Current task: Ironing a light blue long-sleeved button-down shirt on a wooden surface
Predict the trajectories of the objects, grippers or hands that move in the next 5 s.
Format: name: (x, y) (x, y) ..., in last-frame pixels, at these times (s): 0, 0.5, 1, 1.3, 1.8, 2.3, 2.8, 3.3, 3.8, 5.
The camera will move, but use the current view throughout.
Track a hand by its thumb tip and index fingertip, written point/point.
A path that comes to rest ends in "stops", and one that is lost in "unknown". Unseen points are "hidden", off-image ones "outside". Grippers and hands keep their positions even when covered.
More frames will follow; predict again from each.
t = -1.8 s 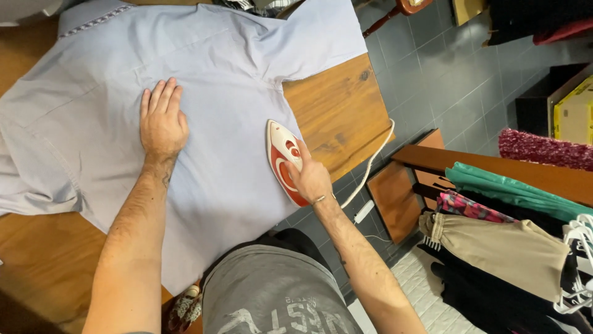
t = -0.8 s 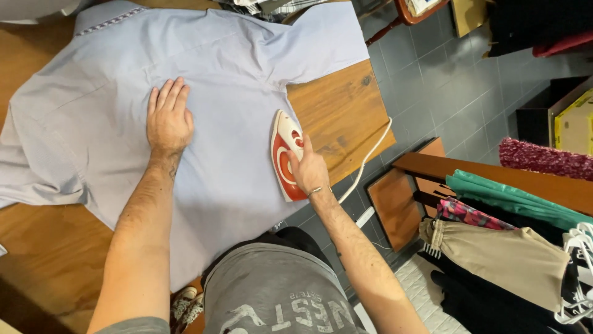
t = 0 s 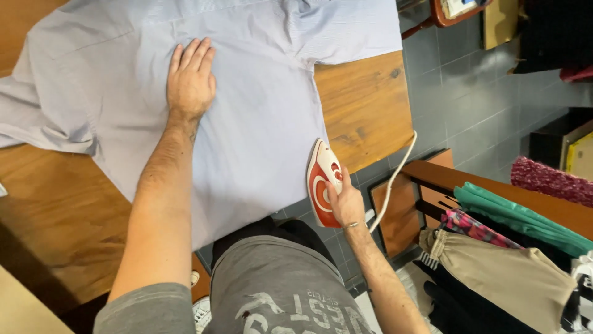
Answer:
red and white steam iron: (325, 184) (334, 195) (395, 191) (362, 180) (268, 148) (164, 139) (147, 86) (123, 72) (117, 95) (155, 144)
left hand: (208, 75)/(213, 51) (210, 115)/(208, 96) (216, 257)/(209, 248) (202, 241)/(197, 232) (133, 136)/(126, 114) (96, 86)/(71, 57) (85, 84)/(66, 54) (76, 81)/(55, 54) (46, 77)/(37, 54) (51, 74)/(30, 54)
right hand: (328, 184)/(343, 168) (334, 196)/(345, 175) (392, 197)/(405, 185) unknown

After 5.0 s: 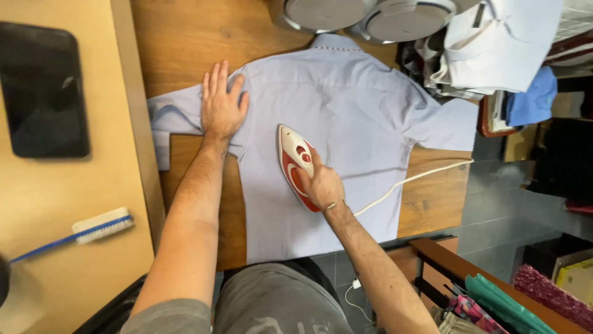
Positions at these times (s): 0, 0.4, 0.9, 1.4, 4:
red and white steam iron: (299, 167) (290, 183) (297, 210) (318, 180) (308, 228)
right hand: (298, 170)/(309, 147) (288, 194)/(299, 168) (284, 226)/(285, 200) (306, 184)/(319, 161) (291, 246)/(290, 219)

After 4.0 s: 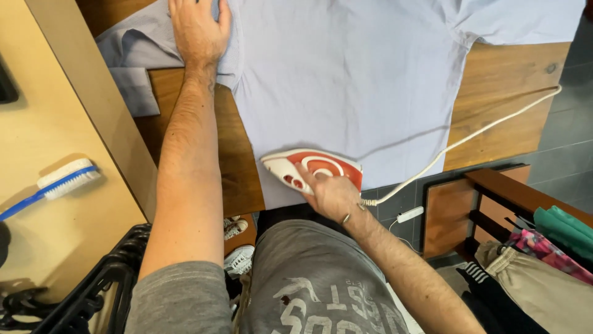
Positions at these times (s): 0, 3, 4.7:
red and white steam iron: (313, 173) (533, 109) (533, 109)
right hand: (300, 193)/(299, 163) (404, 253)/(421, 217) unknown

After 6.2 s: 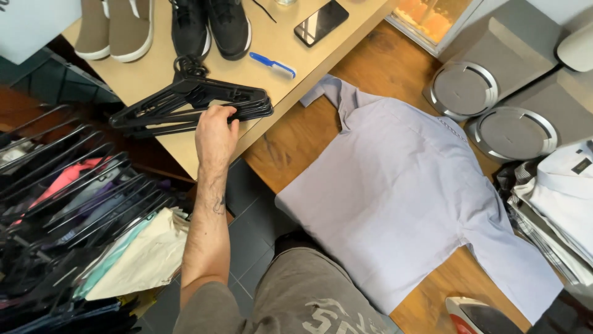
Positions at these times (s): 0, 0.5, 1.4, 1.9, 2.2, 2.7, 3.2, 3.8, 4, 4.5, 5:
light blue long-sleeved shirt: (394, 195) (394, 195) (375, 176) (388, 192) (398, 205) (399, 224) (396, 241) (373, 313) outside outside (373, 268)
left hand: (235, 121)/(233, 109) (323, 168)/(314, 177) (386, 109)/(391, 92) unknown

